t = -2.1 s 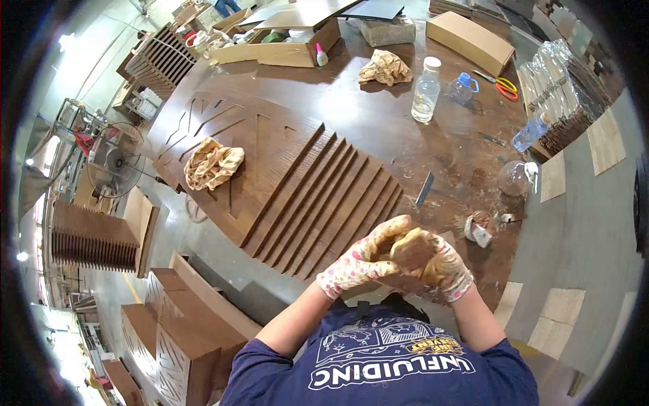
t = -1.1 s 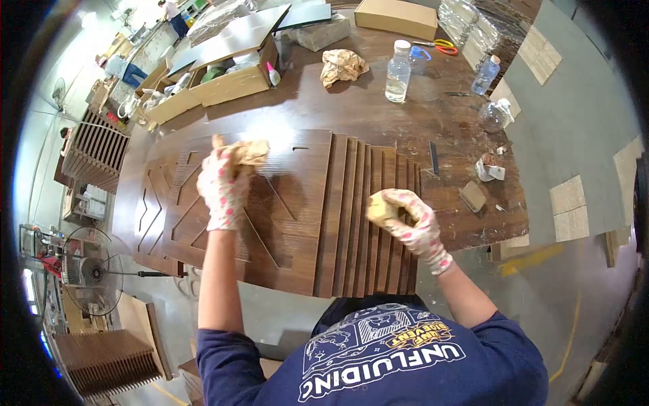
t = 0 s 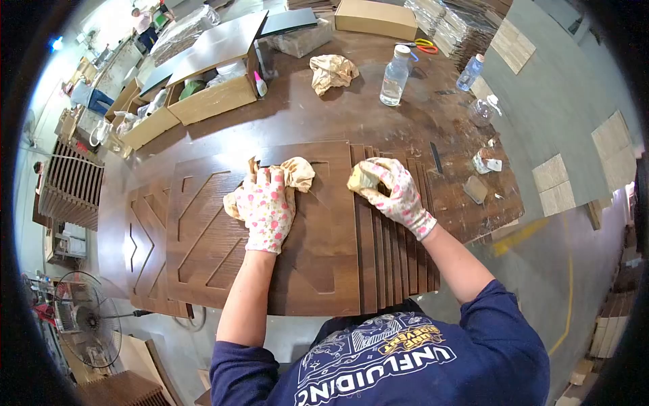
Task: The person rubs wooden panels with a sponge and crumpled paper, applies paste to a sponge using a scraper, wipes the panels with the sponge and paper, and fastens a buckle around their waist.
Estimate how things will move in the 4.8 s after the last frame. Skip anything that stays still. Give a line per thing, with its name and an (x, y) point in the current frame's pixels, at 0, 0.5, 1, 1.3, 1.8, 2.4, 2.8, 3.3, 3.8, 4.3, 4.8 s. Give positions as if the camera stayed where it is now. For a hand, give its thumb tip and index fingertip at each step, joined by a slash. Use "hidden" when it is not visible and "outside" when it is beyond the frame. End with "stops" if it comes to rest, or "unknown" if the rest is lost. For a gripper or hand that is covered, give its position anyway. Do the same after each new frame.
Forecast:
yellow stained sponge: (362, 179) (363, 150) (377, 241) (387, 325) (365, 318) (368, 320) (394, 306) (394, 258) (384, 141) (395, 196) (415, 291)
crumpled tan paper: (272, 185) (273, 184) (274, 190) (275, 191) (273, 191) (274, 191) (276, 192) (280, 186) (284, 179) (282, 183) (282, 186)
right hand: (363, 191)/(364, 165) (365, 158)/(368, 135) (379, 257)/(385, 228) (390, 334)/(392, 314) (373, 327)/(369, 309) (374, 331)/(372, 314) (393, 320)/(403, 300) (398, 274)/(400, 250) (384, 150)/(387, 130) (396, 209)/(401, 186) (417, 305)/(423, 283)

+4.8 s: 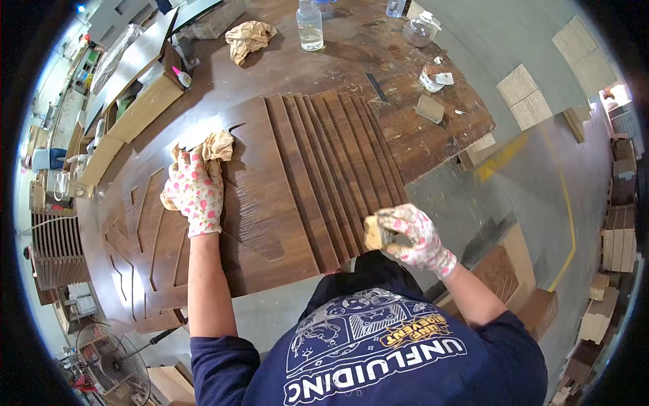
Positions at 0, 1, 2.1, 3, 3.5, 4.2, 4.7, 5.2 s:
yellow stained sponge: (377, 233) (338, 137) (326, 83) (415, 230) (365, 108) (405, 215) (409, 192) (366, 93)
right hand: (386, 249)/(382, 222) (347, 150)/(338, 123) (329, 91)/(327, 72) (415, 247)/(419, 221) (367, 118)/(367, 97) (409, 231)/(408, 205) (412, 208)/(414, 181) (368, 101)/(367, 84)

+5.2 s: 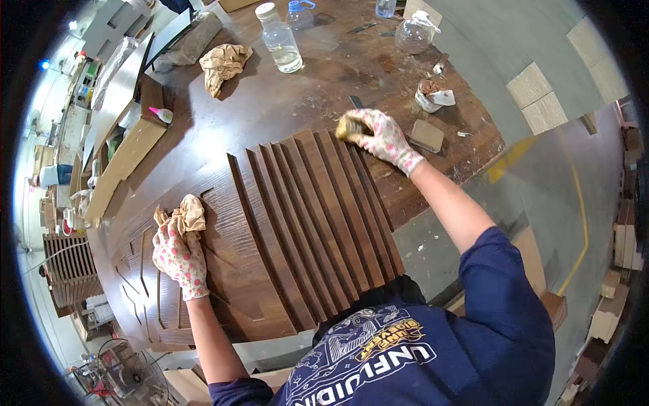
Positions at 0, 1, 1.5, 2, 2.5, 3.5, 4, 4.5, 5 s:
yellow stained sponge: (348, 128) (412, 256) (389, 203) (355, 121) (391, 200) (451, 97) (434, 76) stops
crumpled tan paper: (182, 223) (182, 220) (182, 220) (182, 222) (182, 221) (181, 224) (146, 229) (353, 163) (218, 163)
left hand: (187, 229)/(175, 216) (186, 226)/(171, 214) (186, 228)/(173, 213) (187, 227)/(174, 217) (187, 227)/(173, 215) (188, 230)/(173, 214) (156, 239)/(144, 229) (192, 211)/(182, 183) (203, 168)/(205, 166)
right hand: (351, 138)/(349, 116) (415, 278)/(419, 254) (396, 219)/(394, 192) (356, 129)/(357, 107) (393, 215)/(395, 189) (456, 121)/(463, 93) (432, 74)/(432, 53) (348, 206)/(325, 194) (235, 175)/(223, 155)

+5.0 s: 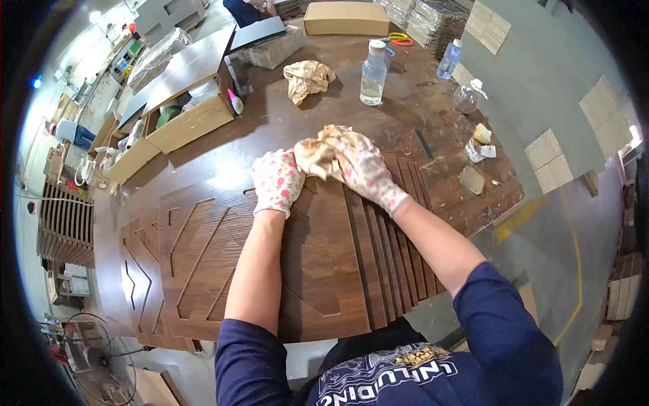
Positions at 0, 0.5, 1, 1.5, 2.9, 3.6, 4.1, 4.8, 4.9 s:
crumpled tan paper: (324, 154) (339, 150) (365, 149) (383, 153) (462, 293) (387, 283) (394, 322) (411, 293) (360, 313)
right hand: (338, 170)/(332, 149) (354, 169)/(351, 152) (376, 168)/(374, 148) (392, 171)/(392, 152) (455, 297)/(457, 283) (395, 303)/(396, 286) (406, 328)/(398, 318) (417, 311)/(418, 299) (380, 320)/(373, 308)

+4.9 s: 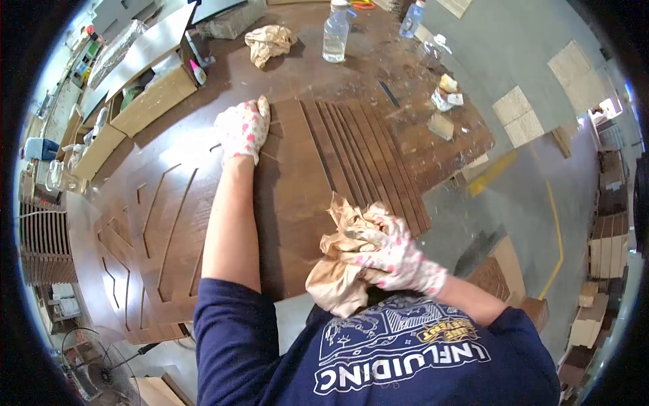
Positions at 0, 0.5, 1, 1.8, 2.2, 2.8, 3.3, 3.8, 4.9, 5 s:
crumpled tan paper: (345, 257) (319, 182) (333, 133) (380, 159) (424, 194) (374, 170) (372, 92) (421, 115) stops
stack of grooved brown wooden panels: (279, 201) (279, 201) (279, 201) (279, 201) (279, 201) (279, 201) (279, 201) (256, 206) (319, 191) (321, 187)
left hand: (263, 99)/(255, 111) (262, 100)/(256, 113) (263, 99)/(252, 109) (261, 100)/(253, 110) (261, 102)/(255, 111) (263, 103)/(257, 106) (265, 102)/(260, 106) (114, 174)/(115, 164) (198, 207)/(222, 203) (202, 206)/(227, 201)
right hand: (367, 261)/(358, 248) (335, 181)/(327, 157) (350, 144)/(348, 121) (398, 170)/(399, 145) (442, 215)/(441, 191) (383, 181)/(382, 162) (382, 89)/(382, 75) (412, 161)/(409, 153) (421, 145)/(403, 148) (416, 147)/(403, 145)

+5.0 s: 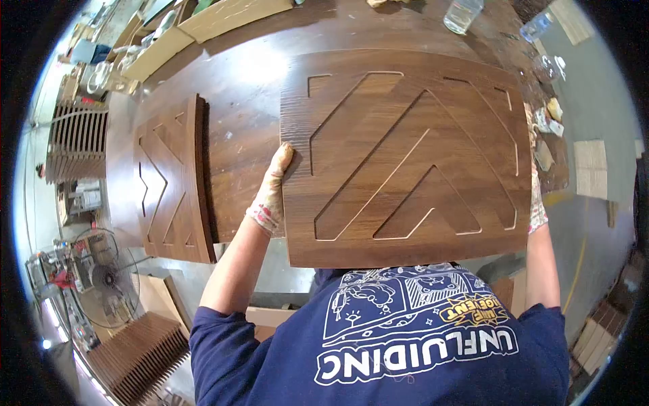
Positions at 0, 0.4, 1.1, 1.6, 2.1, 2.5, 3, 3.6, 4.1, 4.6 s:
left hand: (284, 142)/(311, 141) (283, 136)/(318, 140) (281, 71)/(296, 82) (275, 66)/(295, 69) (283, 170)/(293, 152) (315, 213)/(295, 183) (285, 251)/(285, 214) (303, 251)/(301, 248) (314, 260)/(288, 221) (280, 246)/(280, 207)
right hand: (516, 163)/(504, 153) (519, 166)/(508, 160) (514, 235)/(501, 223) (508, 249)/(510, 232) (522, 232)/(506, 215) (516, 227)/(509, 214) (535, 233)/(530, 212) (521, 228)/(527, 212) (520, 224)/(528, 208) (537, 229)/(530, 210)

